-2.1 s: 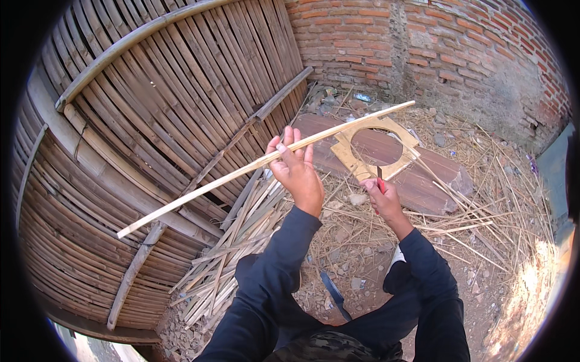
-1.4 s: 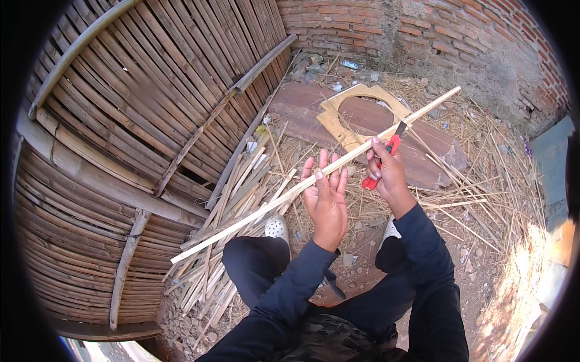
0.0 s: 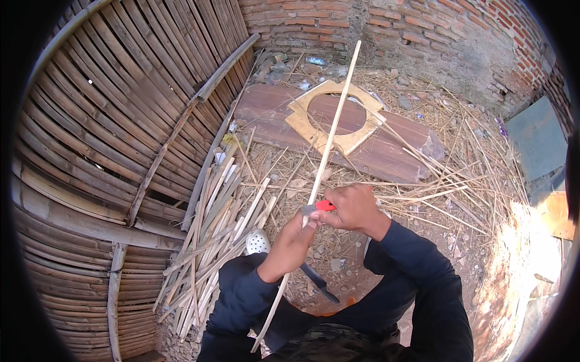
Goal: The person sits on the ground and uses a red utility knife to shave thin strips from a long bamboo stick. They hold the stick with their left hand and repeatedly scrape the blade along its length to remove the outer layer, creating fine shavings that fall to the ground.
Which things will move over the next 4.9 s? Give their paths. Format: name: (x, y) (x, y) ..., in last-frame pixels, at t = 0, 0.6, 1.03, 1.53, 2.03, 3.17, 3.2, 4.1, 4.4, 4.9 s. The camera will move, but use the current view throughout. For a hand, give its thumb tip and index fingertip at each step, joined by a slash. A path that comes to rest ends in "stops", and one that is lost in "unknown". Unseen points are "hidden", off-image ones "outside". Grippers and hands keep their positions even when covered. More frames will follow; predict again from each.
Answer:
long bamboo strip: (314, 195) (307, 203) (313, 208) (315, 204) (312, 203) (309, 209) (308, 209) (312, 215) (322, 194) (316, 187)
red utility knife: (325, 206) (326, 190) (329, 192) (321, 222) (335, 176) (335, 183) (331, 194) (330, 200) (331, 202) (319, 219)
left hand: (313, 224)/(319, 225) (309, 233)/(313, 233) (311, 242)/(314, 243) (309, 240)/(316, 244) (314, 233)/(320, 236) (304, 238)/(310, 244) (302, 237)/(307, 243) (305, 245)/(304, 255) (313, 254)/(312, 256) (314, 266)/(309, 254)
right hand: (312, 215)/(334, 203) (314, 197)/(337, 189) (317, 196)/(338, 192) (307, 233)/(330, 220) (322, 182)/(344, 178) (317, 199)/(339, 196) (313, 208)/(336, 203) (321, 198)/(342, 193) (320, 211)/(341, 203) (306, 226)/(329, 213)

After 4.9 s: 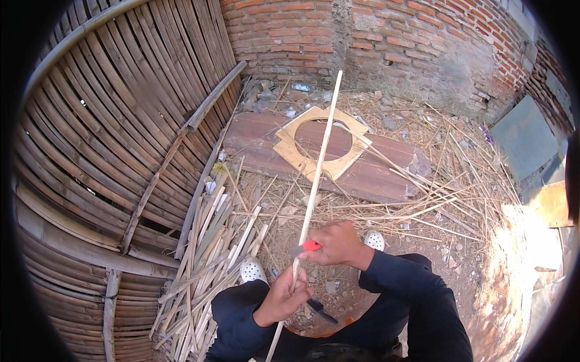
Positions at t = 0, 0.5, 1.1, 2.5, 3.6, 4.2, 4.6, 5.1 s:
long bamboo strip: (308, 215) (305, 221) (314, 230) (310, 229) (339, 237) (299, 223) (294, 226) (300, 230)
red utility knife: (312, 245) (313, 239) (336, 191) (328, 206) (396, 155) (311, 238) (311, 233) (308, 240)
left hand: (310, 290)/(304, 279) (312, 291)/(305, 282) (319, 293)/(311, 283) (311, 294)/(305, 280) (314, 314)/(308, 302) (304, 277)/(305, 269) (306, 276)/(300, 265) (309, 282)/(304, 270)
right hand: (300, 252)/(322, 239) (303, 245)/(324, 236) (317, 201)/(336, 201) (315, 213)/(336, 206) (392, 151)/(396, 166) (304, 244)/(322, 233) (300, 247)/(322, 231) (300, 242)/(321, 232)

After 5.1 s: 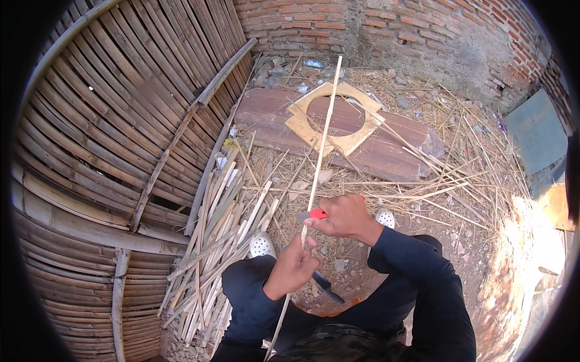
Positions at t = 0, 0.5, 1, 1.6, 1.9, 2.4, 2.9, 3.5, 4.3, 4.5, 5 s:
long bamboo strip: (311, 203) (318, 209) (324, 211) (307, 205) (307, 201) (312, 207) (317, 200) (327, 211) (325, 207) (340, 210) (321, 212)
red utility knife: (318, 214) (337, 176) (349, 167) (327, 188) (318, 210) (334, 185) (323, 210) (358, 153) (341, 190) (380, 143) (392, 153)
left hand: (318, 258)/(313, 245) (322, 265)/(317, 251) (320, 273)/(313, 257) (317, 257)/(308, 242) (315, 254)/(307, 241) (319, 256)/(309, 242) (318, 263)/(309, 247) (318, 268)/(311, 252) (317, 264)/(312, 260) (323, 273)/(318, 266) (313, 255)/(318, 260)
right hand: (310, 215)/(331, 206) (326, 184)/(348, 184) (331, 177)/(350, 182) (313, 199)/(337, 190) (310, 211)/(331, 201) (317, 198)/(340, 192) (314, 211)/(338, 204) (338, 165)/(358, 170) (333, 185)/(354, 187) (366, 142)/(382, 153) (378, 152)/(391, 166)

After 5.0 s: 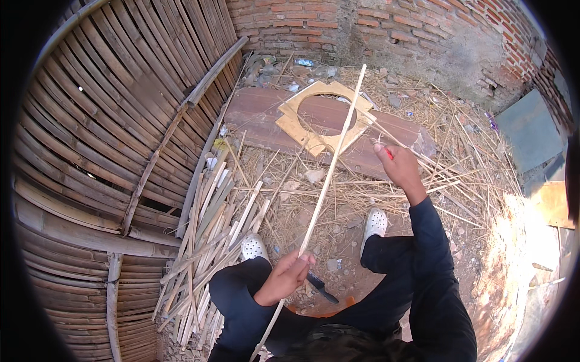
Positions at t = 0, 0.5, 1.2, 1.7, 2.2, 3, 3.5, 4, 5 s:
long bamboo strip: (316, 213) (310, 192) (326, 204) (310, 209) (302, 199) (307, 208) (312, 202) (338, 216) (334, 206)
red utility knife: (388, 153) (326, 203) (355, 161) (376, 155) (312, 222) (328, 183) (319, 210) (382, 137) (363, 166)
left hand: (308, 256)/(314, 262) (307, 243)/(313, 249) (316, 254)/(318, 259) (304, 252)/(313, 256) (303, 237)/(310, 241) (305, 247)/(309, 247) (306, 253)/(309, 253) (322, 265)/(322, 266) (317, 265)/(315, 264)
right hand: (373, 152)/(386, 165) (310, 215)/(333, 206) (340, 166)/(361, 166) (360, 157)/(376, 166) (301, 227)/(327, 215) (311, 200)/(333, 194) (311, 209)/(333, 204) (367, 139)/(382, 146) (349, 167)/(366, 173)

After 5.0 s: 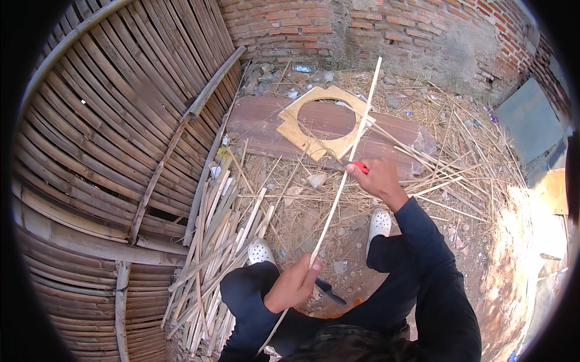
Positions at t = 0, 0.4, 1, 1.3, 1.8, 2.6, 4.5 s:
long bamboo strip: (333, 207) (337, 212) (330, 205) (333, 206) (353, 216) (345, 201) (329, 197)
red utility knife: (360, 167) (374, 142) (360, 159) (355, 168) (399, 131) (376, 159) (364, 145)
left hand: (320, 265)/(318, 265) (321, 269)/(317, 270) (319, 265)/(322, 267) (316, 271)/(318, 272) (326, 282)/(326, 282) (312, 261)/(319, 278) (323, 237)/(320, 240)
right hand: (346, 169)/(364, 174) (366, 142)/(380, 146) (349, 160)/(365, 161) (346, 167)/(364, 168) (391, 130)/(400, 142) (360, 159)/(360, 170) (353, 145)/(365, 151)

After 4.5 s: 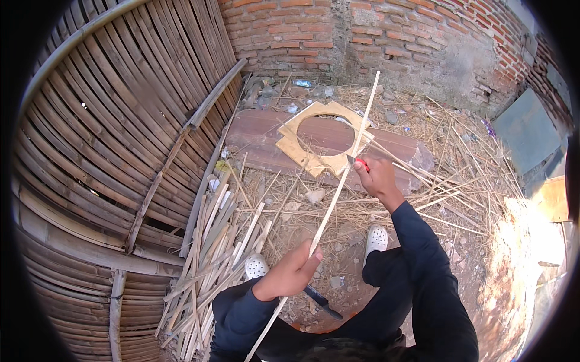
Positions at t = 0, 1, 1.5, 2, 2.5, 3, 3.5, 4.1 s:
long bamboo strip: (327, 216) (340, 234) (315, 221) (340, 226) (358, 251) (322, 253) (304, 224) (311, 215)
red utility knife: (362, 164) (410, 160) (353, 187) (383, 155) (370, 171) (354, 189) (336, 209) (322, 226)
left hand: (320, 255)/(317, 259) (308, 297)/(305, 293) (305, 272)/(302, 275) (312, 296)/(303, 290) (310, 320)/(309, 316) (289, 333)/(287, 334) (307, 241)/(308, 244) (313, 244)/(314, 249)
right hand: (351, 164)/(363, 169) (407, 153)/(409, 169) (342, 190)/(354, 190) (376, 154)/(384, 160) (417, 148)/(416, 156) (409, 168)/(415, 180) (324, 217)/(339, 213) (309, 236)/(329, 226)

